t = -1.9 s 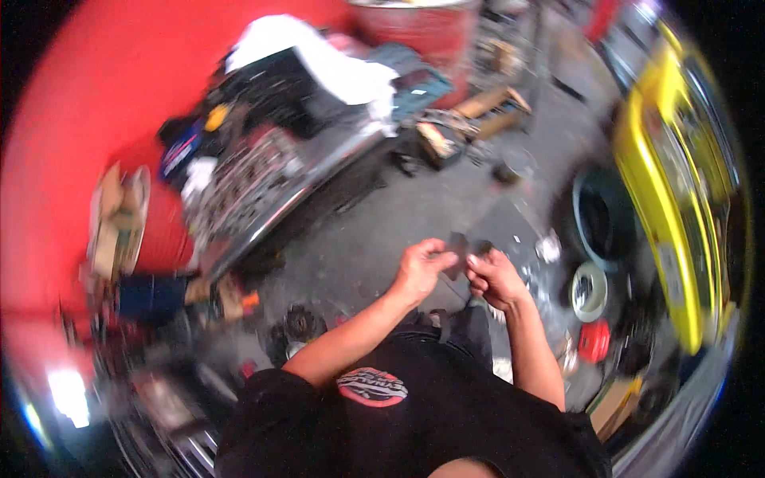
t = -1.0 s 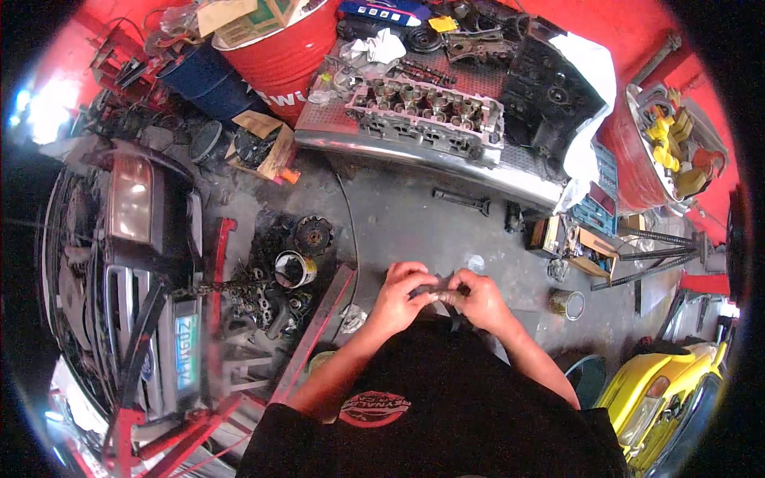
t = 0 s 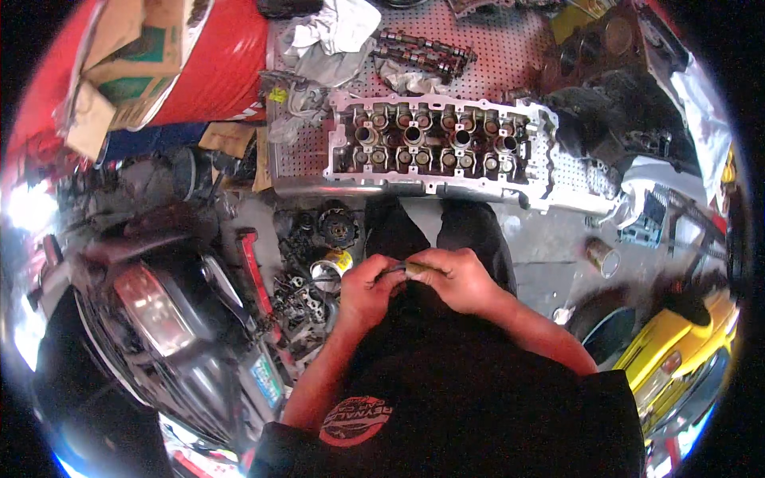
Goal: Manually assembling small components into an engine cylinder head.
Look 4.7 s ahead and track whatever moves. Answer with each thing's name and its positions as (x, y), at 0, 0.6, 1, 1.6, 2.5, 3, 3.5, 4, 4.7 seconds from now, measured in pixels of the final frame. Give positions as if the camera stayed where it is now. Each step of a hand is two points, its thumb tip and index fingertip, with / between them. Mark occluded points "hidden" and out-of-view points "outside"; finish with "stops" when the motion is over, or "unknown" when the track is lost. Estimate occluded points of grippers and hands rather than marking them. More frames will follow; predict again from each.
small dark grey piece of sandpaper: (403, 270) (349, 202) (353, 200) (357, 166) (362, 121) (371, 119) (348, 93) (366, 118) (305, 117)
left hand: (401, 274)/(397, 269) (340, 229)/(342, 201) (342, 224)/(351, 207) (288, 238)/(288, 228) (351, 139)/(364, 126) (358, 131)/(370, 123) (338, 109)/(349, 97) (351, 130)/(368, 123) (301, 132)/(302, 104)
right hand: (416, 273)/(409, 250) (351, 213)/(350, 212) (357, 206)/(356, 208) (411, 119)/(424, 123) (362, 311)/(345, 311) (492, 186)/(492, 204) (487, 174)/(489, 200) (483, 171)/(486, 201) (481, 187)/(492, 201)

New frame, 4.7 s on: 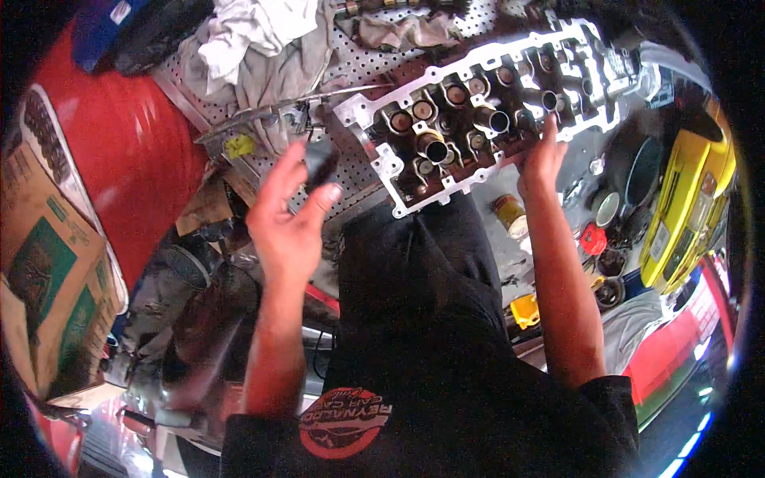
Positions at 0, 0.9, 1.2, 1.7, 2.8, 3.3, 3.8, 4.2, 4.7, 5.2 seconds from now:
small dark grey piece of sandpaper: (319, 164) (368, 126) (384, 102) (381, 106) (393, 111) (401, 72) (405, 105) (408, 124) (365, 125) (406, 114)
aluminium engine cylinder head: (480, 119) (480, 119) (479, 104) (472, 104) (490, 113) stops
left hand: (330, 188)/(300, 149) (382, 136)/(375, 140) (399, 112)/(381, 115) (395, 116)/(370, 115) (393, 117)/(374, 114) (409, 114)/(409, 77) (406, 131)/(409, 116) (410, 138)/(408, 120) (370, 132)/(370, 123) (409, 128)/(407, 114)
right hand: (546, 126)/(553, 131) (536, 155)/(548, 131) (578, 119)/(553, 114) (578, 125)/(555, 118) (488, 96)/(496, 49) (420, 75)/(407, 85) (566, 93)/(564, 86) (542, 103)/(541, 83) stops

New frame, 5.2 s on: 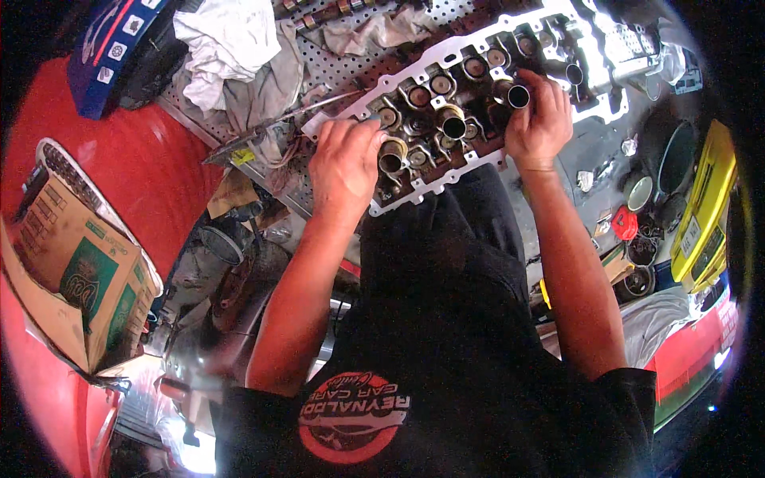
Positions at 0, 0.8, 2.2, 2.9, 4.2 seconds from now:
small dark grey piece of sandpaper: (374, 122) (338, 147) (311, 128) (366, 102) (375, 76)
left hand: (378, 135)/(374, 122) (341, 133)/(341, 135) (327, 114)/(313, 120) (375, 106)/(354, 109) (318, 239)/(314, 237)
right hand: (525, 90)/(521, 71) (509, 93)/(506, 67) (513, 95)/(507, 65) (524, 91)/(519, 67) (379, 93)/(361, 61)

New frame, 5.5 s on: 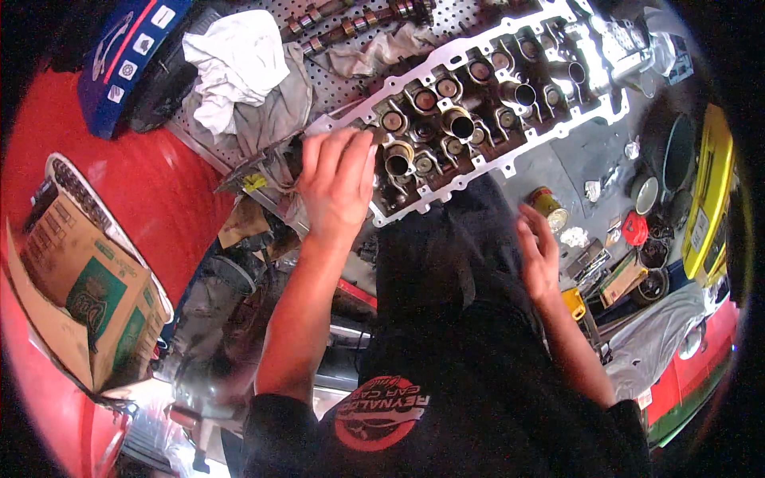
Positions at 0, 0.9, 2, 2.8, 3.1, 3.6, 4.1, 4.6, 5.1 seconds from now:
small dark grey piece of sandpaper: (375, 136) (390, 147) (316, 157) (374, 135) (355, 134) (358, 141) (364, 138) (371, 135) (359, 133)
left hand: (371, 152)/(369, 136) (374, 152)/(382, 137) (320, 163)/(318, 153) (364, 150)/(375, 126) (354, 143)/(358, 131) (353, 149)/(362, 130) (346, 145)/(351, 127) (367, 148)/(376, 134) (354, 134)/(346, 126)
right hand: (522, 226)/(520, 215) (587, 109)/(580, 136) (581, 104)/(579, 134) (570, 100)/(568, 121) (568, 100)/(568, 120) (563, 99)/(566, 120) (568, 102)/(569, 122) (570, 98)/(567, 125) (575, 102)/(573, 132)

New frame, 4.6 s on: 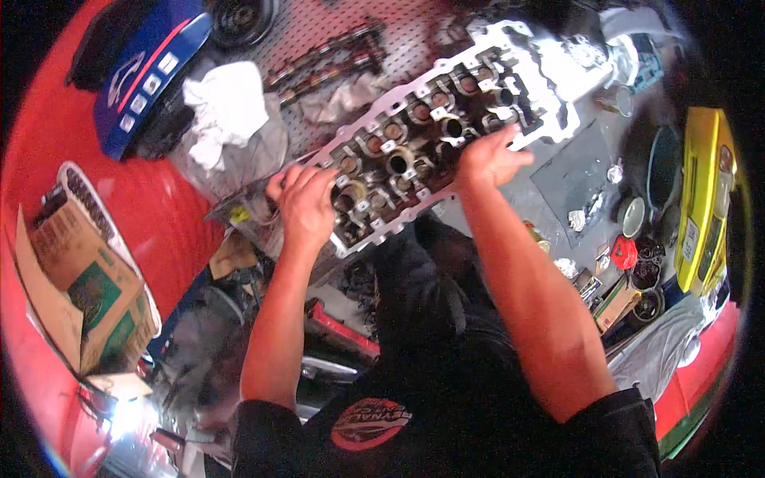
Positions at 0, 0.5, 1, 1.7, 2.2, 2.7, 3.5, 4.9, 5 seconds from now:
small dark grey piece of sandpaper: (331, 174) (321, 173) (332, 166) hidden hidden (290, 245) (341, 193) (319, 165) (338, 174)
left hand: (328, 186)/(335, 174) (316, 174)/(310, 167) (338, 172)/(325, 175) (336, 172)/(324, 173) (316, 166)/(304, 177) (302, 228)/(290, 233) (339, 213)/(327, 192) (319, 187)/(318, 172) (335, 195)/(333, 181)
right hand: (517, 125)/(520, 151) (522, 128)/(527, 157) (521, 129)/(528, 158) (521, 127)/(527, 158) (521, 128)/(528, 158) (496, 154)/(526, 142) (373, 190)/(347, 182) (353, 170)/(342, 165) (365, 179)/(350, 173)

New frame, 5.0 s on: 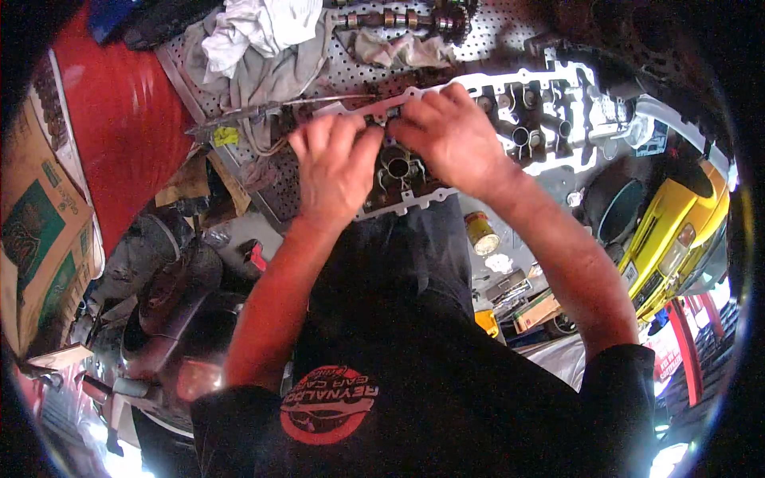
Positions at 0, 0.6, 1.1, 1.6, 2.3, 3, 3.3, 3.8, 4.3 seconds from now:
small dark grey piece of sandpaper: (385, 127) (387, 132) (389, 122) (385, 132) (387, 125) (382, 99) (388, 121) (386, 128) (376, 119)
left hand: (370, 147)/(377, 132) (376, 154)/(381, 133) (374, 149)/(385, 139) (377, 159)/(381, 140) (377, 151)/(384, 134) (370, 108)/(366, 91) (382, 133)/(381, 117) (381, 138)/(367, 142) (367, 133)/(349, 133)
right hand: (416, 142)/(399, 130) (414, 146)/(397, 129) (417, 135)/(402, 129) (417, 149)/(403, 137) (418, 135)/(402, 125) (394, 114)/(387, 82) (402, 130)/(398, 113) (407, 133)/(402, 123) (388, 119)/(389, 103)

